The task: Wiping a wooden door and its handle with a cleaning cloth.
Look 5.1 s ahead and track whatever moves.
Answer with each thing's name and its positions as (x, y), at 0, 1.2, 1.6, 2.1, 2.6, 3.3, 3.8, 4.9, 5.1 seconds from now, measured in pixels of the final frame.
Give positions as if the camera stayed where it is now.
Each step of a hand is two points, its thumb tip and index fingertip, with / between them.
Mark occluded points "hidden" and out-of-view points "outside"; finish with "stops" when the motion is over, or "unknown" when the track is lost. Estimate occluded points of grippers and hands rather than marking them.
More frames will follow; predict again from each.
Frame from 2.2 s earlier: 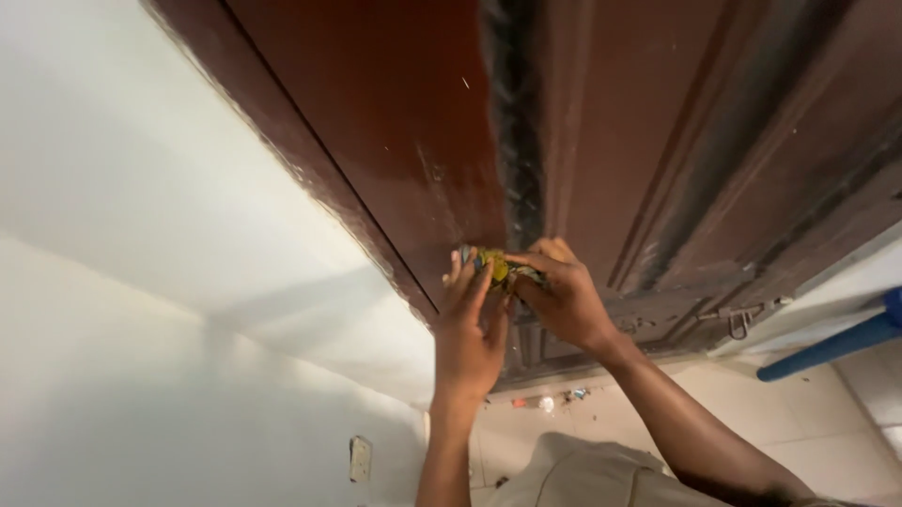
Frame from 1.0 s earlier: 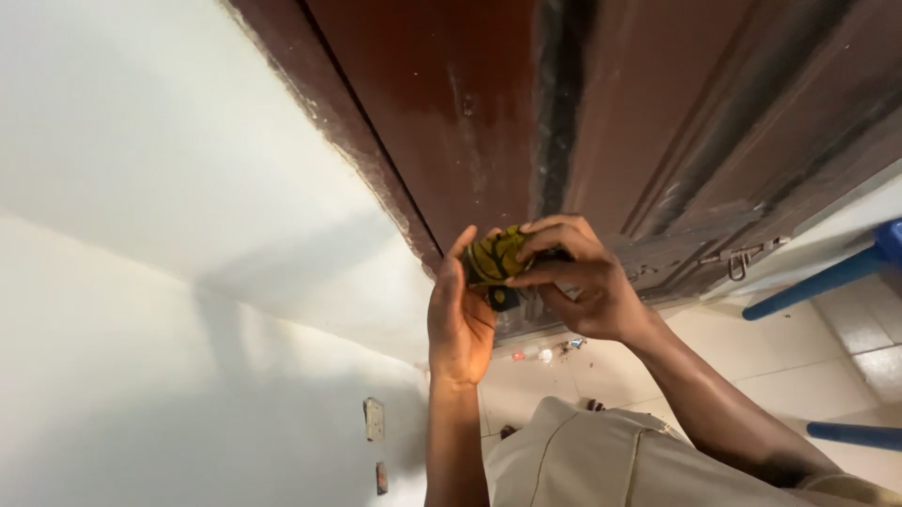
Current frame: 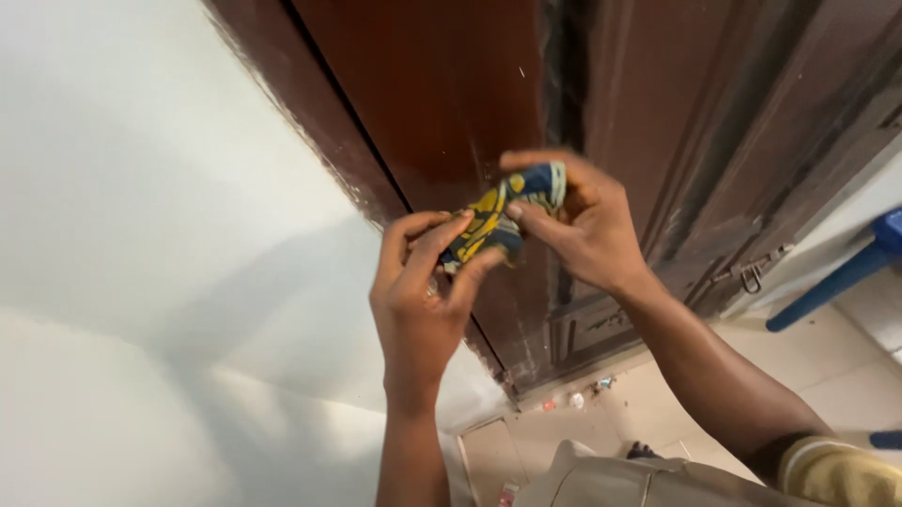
yellow and blue patterned cloth: (496, 214) (451, 255) (414, 177) (454, 185) (481, 215) (486, 192) (506, 233) (538, 204) (542, 206)
left hand: (488, 252)/(457, 213) (453, 279)/(438, 262) (406, 224)/(395, 187) (444, 229)/(439, 199) (470, 245)/(466, 227) (490, 223)/(473, 207) (506, 249)/(494, 239) (524, 227)/(523, 203) (524, 228)/(527, 202)
right hand: (516, 215)/(512, 174) (462, 255)/(451, 240) (435, 176)/(429, 155) (472, 185)/(468, 168) (498, 209)/(493, 193) (496, 189)/(490, 172) (518, 228)/(514, 214) (546, 196)/(550, 186) (548, 193)/(552, 181)

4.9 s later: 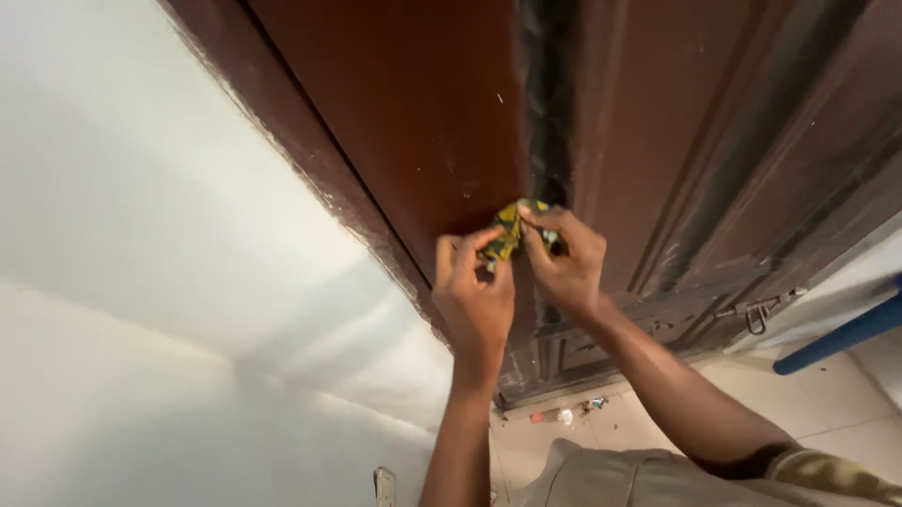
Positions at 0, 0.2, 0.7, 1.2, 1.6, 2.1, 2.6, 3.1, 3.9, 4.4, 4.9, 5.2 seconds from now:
yellow and blue patterned cloth: (514, 228) (518, 230) (534, 231) (546, 113) (549, 225) (547, 143) (548, 211) (553, 231) (540, 162) (538, 123) (542, 176) (542, 23)
left hand: (496, 249)/(495, 226) (496, 250)/(499, 225) (522, 260)/(520, 231) (540, 188)/(527, 143) (538, 262)/(535, 233) (526, 199)/(525, 155) (530, 248)/(529, 213) (532, 260)/(533, 228) (531, 214)/(521, 174) (528, 171)/(521, 122) (526, 223)/(525, 175) (515, 105)/(514, 17)
right hand: (525, 220)/(529, 210) (528, 217)/(532, 206) (544, 226)/(548, 214) (543, 110)/(562, 80) (556, 222)/(561, 208) (552, 137)/(569, 123) (551, 201)/(558, 188) (551, 219)/(562, 213) (544, 150)/(558, 134) (541, 112)/(553, 87) (538, 166)/(550, 144) (532, 3)/outside

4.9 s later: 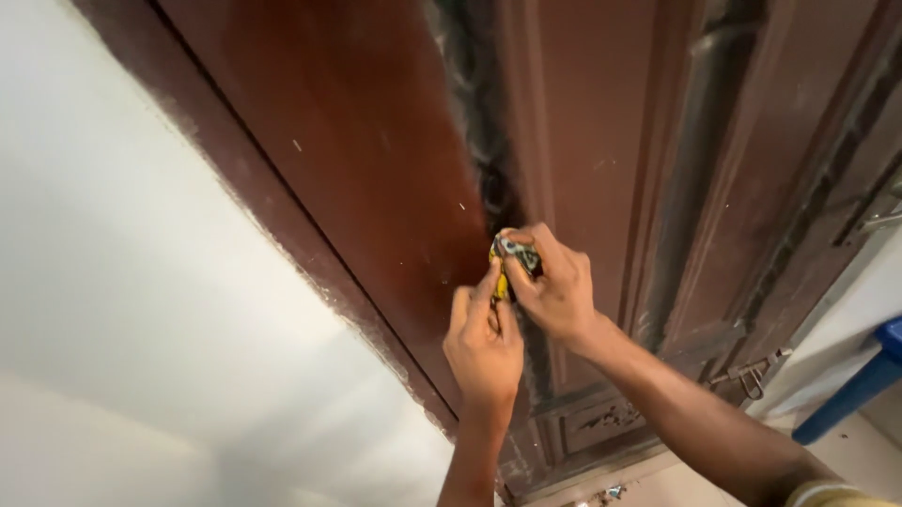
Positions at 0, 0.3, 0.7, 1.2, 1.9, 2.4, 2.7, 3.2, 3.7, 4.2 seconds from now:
yellow and blue patterned cloth: (509, 259) (487, 153) (501, 201) (536, 339) (534, 321) (532, 307) (537, 316) (531, 328) (520, 332) (507, 336)
left hand: (500, 300)/(494, 260) (475, 208)/(465, 151) (487, 256)/(485, 208) (525, 369)/(525, 347) (520, 355)/(519, 320) (521, 347)/(516, 306) (519, 352)/(518, 313) (518, 359)/(518, 327) (505, 365)/(507, 336) (483, 360)/(483, 344)
right hand: (504, 252)/(512, 233) (478, 140)/(487, 120) (498, 200)/(508, 178) (533, 339)/(541, 327) (524, 315)/(538, 307) (522, 302)/(534, 296) (525, 309)/(537, 306) (524, 318)/(536, 312) (517, 325)/(524, 311) (508, 336)/(514, 323)

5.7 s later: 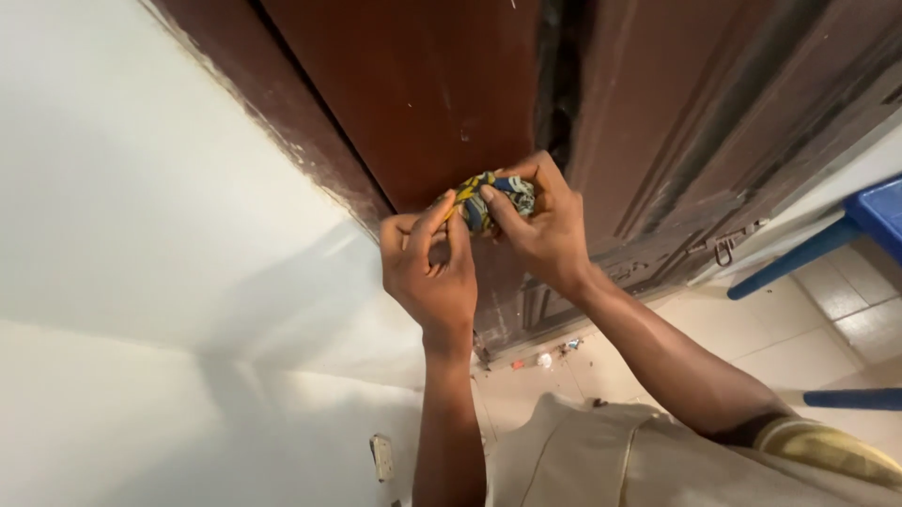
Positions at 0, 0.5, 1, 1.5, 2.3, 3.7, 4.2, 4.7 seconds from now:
yellow and blue patterned cloth: (489, 199) (481, 229) (468, 258) (444, 246) (442, 268) (469, 278) (468, 246) (473, 247)
left hand: (459, 216)/(450, 197) (448, 243)/(440, 232) (442, 271)/(437, 263) (415, 263)/(411, 252) (429, 283)/(419, 280) (451, 289)/(445, 280) (442, 270)/(439, 253) (449, 277)/(441, 249)
right hand: (489, 201)/(506, 196) (479, 225)/(492, 217) (469, 251)/(481, 246) (449, 236)/(466, 230) (441, 260)/(451, 251) (469, 279)/(476, 269) (471, 248)/(480, 239) (476, 249)/(482, 240)

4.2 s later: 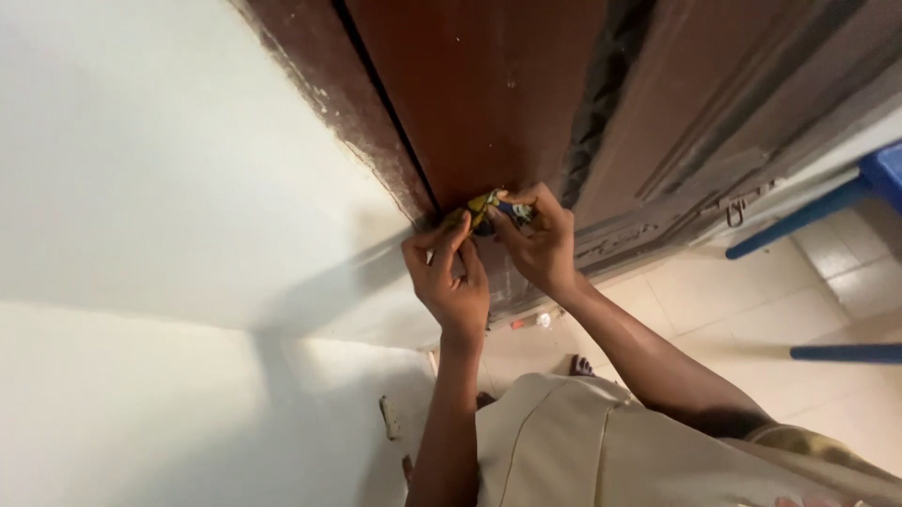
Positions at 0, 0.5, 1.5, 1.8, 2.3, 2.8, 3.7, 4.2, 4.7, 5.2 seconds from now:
yellow and blue patterned cloth: (493, 210) (500, 211) (513, 234) (520, 205) (532, 198) (536, 217) (561, 156) (563, 196) (581, 188) (600, 133)
left hand: (466, 237)/(465, 218) (474, 244)/(468, 215) (493, 257)/(488, 232) (496, 228)/(493, 202) (505, 224)/(502, 198) (511, 236)/(513, 214) (533, 193)/(534, 166) (538, 221)/(540, 199) (584, 240)/(564, 198) (591, 198)/(578, 157)
right hand: (495, 212)/(506, 203) (500, 213)/(507, 204) (513, 229)/(520, 219) (518, 193)/(529, 185) (527, 196)/(537, 187) (535, 214)/(542, 205) (558, 157)/(570, 146) (562, 195)/(563, 190) (579, 187)/(584, 167) (591, 126)/(606, 99)

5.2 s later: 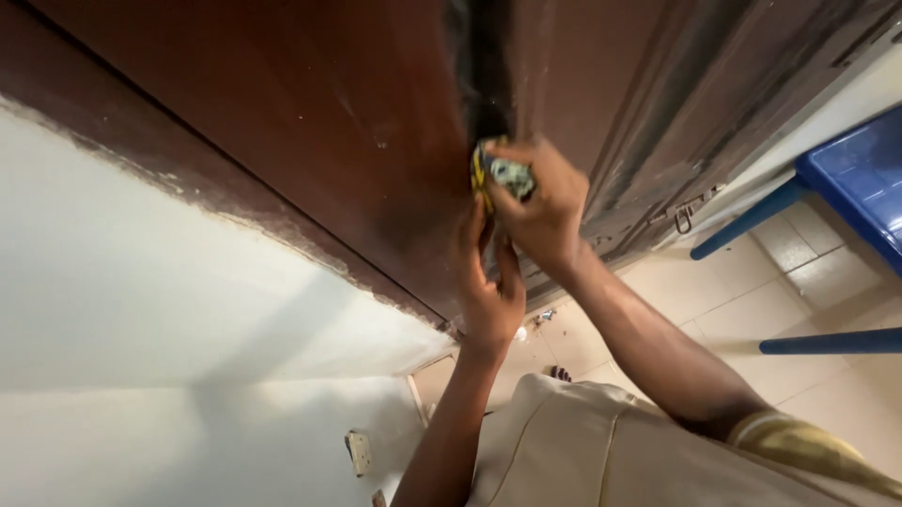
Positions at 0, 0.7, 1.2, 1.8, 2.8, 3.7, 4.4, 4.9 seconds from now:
yellow and blue patterned cloth: (499, 173) (501, 190) (499, 201) (502, 204) (501, 226) (497, 213) (502, 226) (501, 233)
left hand: (502, 235)/(479, 199) (501, 247)/(482, 208) (506, 257)/(485, 217) (512, 263)/(492, 223) (507, 272)/(490, 234) (507, 255)/(485, 222) (504, 270)/(487, 229) (495, 266)/(483, 235)
right hand: (490, 167)/(496, 143) (494, 179)/(505, 168) (490, 199)/(493, 183) (496, 205)/(498, 190) (494, 223)/(501, 213) (485, 209)/(502, 200) (495, 225)/(507, 208) (489, 232)/(502, 215)

